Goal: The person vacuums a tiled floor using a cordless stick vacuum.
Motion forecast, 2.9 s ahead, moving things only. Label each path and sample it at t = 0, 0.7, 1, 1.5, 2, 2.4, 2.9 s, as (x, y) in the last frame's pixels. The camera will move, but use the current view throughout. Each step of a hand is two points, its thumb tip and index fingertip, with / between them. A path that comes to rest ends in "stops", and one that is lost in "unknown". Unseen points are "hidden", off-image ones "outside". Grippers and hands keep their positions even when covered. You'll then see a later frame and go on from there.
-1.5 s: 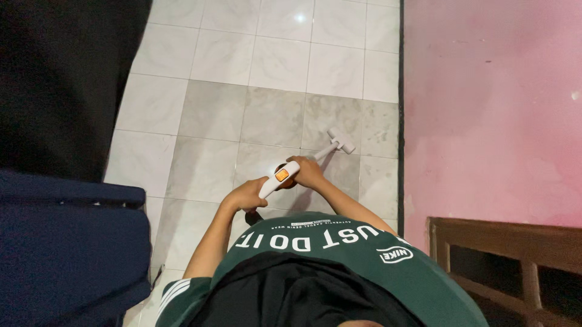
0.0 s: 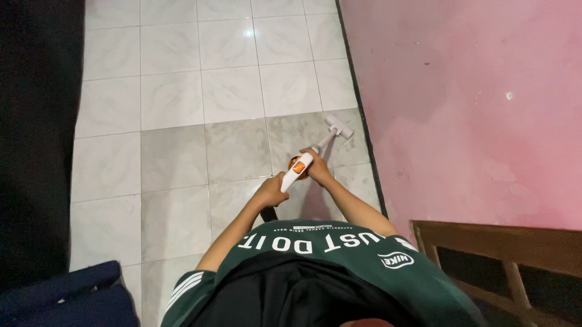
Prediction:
white cordless stick vacuum: (303, 163) (297, 127) (296, 112) (269, 112) (228, 146) (183, 145) (153, 154)
left hand: (285, 196)/(285, 181) (281, 156)/(281, 143) (291, 139)/(282, 132) (281, 141)/(270, 136) (255, 165)/(241, 164) (211, 165)/(198, 165) (179, 170)/(170, 172)
right hand: (296, 162)/(300, 153) (288, 128)/(294, 118) (289, 115)/(294, 106) (263, 116)/(261, 108) (227, 153)/(215, 147) (185, 156)/(177, 149) (156, 163)/(145, 157)

